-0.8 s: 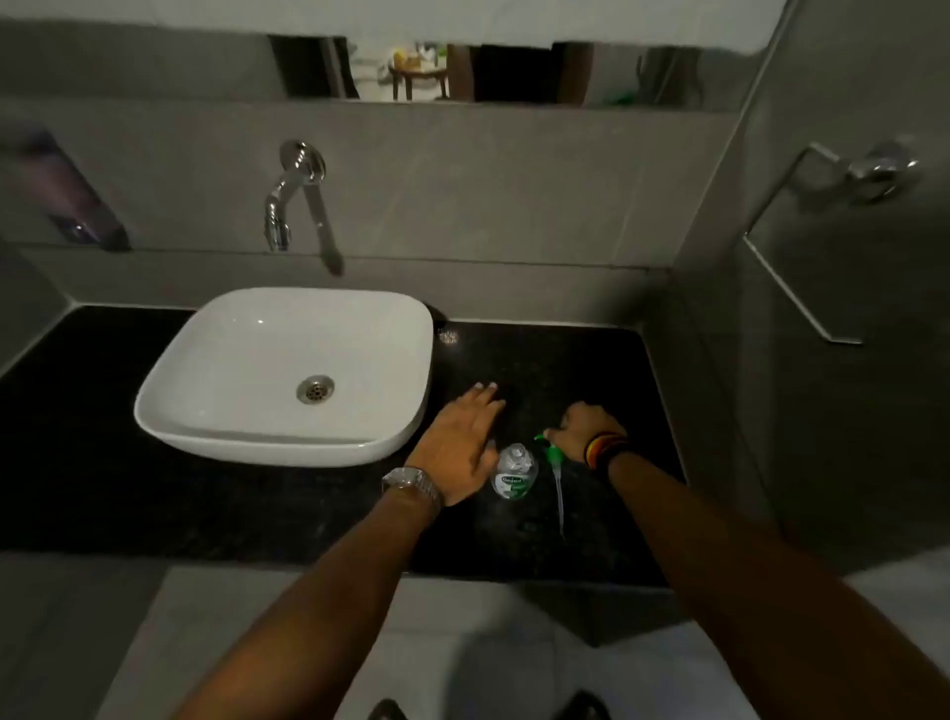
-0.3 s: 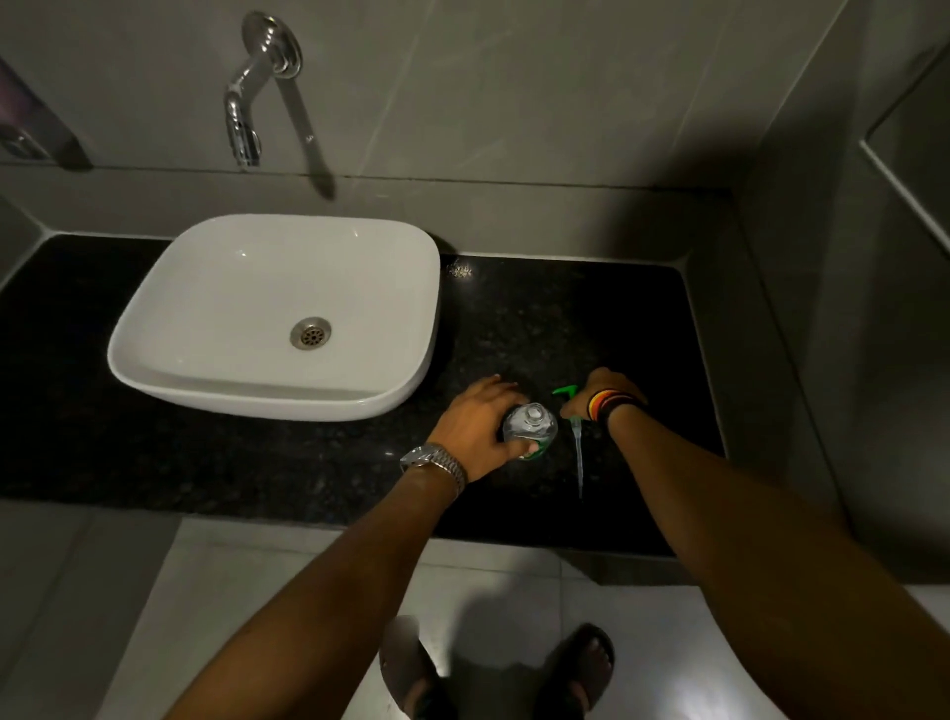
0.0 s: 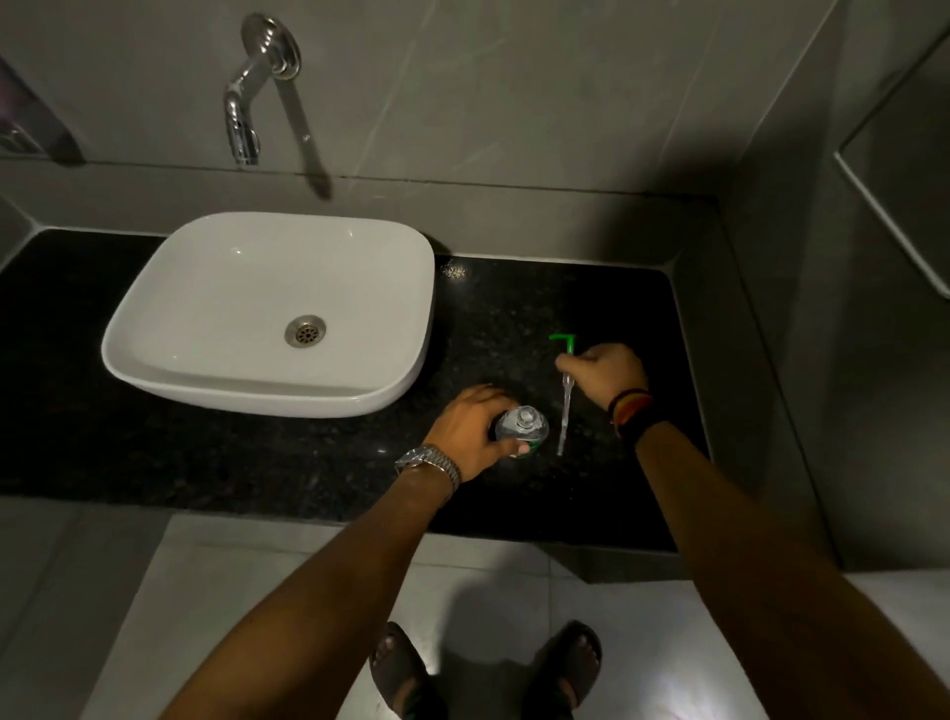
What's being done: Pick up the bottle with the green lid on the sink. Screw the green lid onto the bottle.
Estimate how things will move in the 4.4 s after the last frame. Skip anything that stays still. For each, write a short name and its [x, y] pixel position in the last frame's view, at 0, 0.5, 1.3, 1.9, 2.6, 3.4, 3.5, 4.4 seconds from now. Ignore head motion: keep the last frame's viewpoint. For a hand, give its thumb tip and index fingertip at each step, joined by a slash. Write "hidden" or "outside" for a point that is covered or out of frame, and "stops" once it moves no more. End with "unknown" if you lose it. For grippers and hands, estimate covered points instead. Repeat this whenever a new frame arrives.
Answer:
green pump lid with tube: [567, 361] [579, 333] [571, 337] [532, 393] [526, 405] [536, 400] [530, 403] [530, 410]
right hand: [558, 360]/[572, 380] [568, 345]/[579, 340] [564, 347]/[573, 332] [525, 415]/[538, 396] [522, 418]/[528, 403] [505, 410]/[539, 412] [507, 424]/[529, 408] [514, 428]/[539, 412]

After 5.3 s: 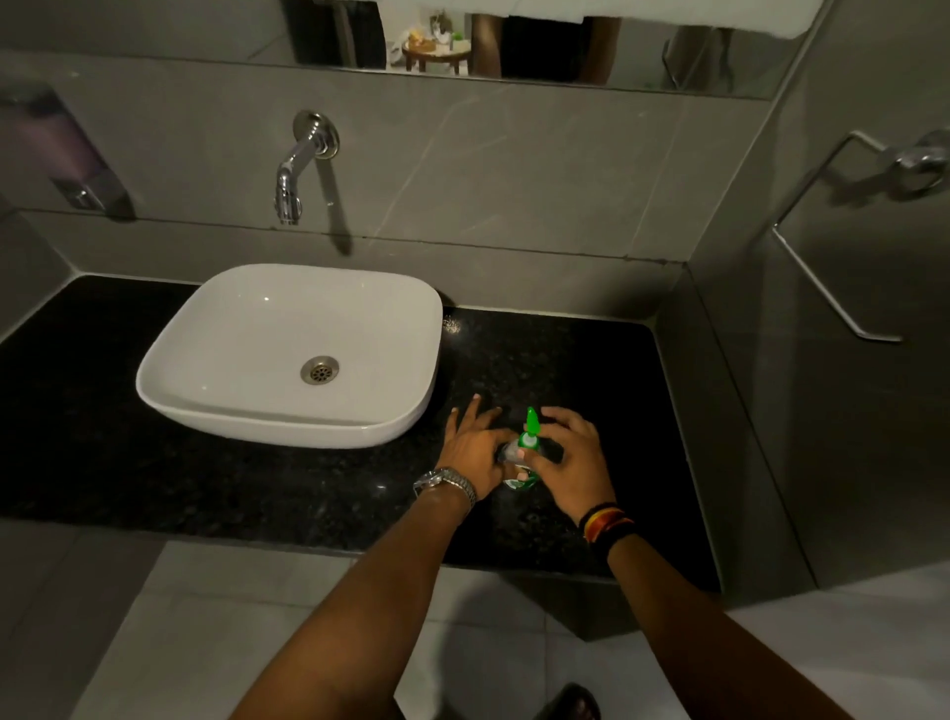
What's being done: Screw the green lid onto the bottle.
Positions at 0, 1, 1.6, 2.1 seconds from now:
right hand: [517, 454]/[529, 437] [513, 454]/[533, 438] [514, 449]/[532, 439] [529, 435]/[534, 446]

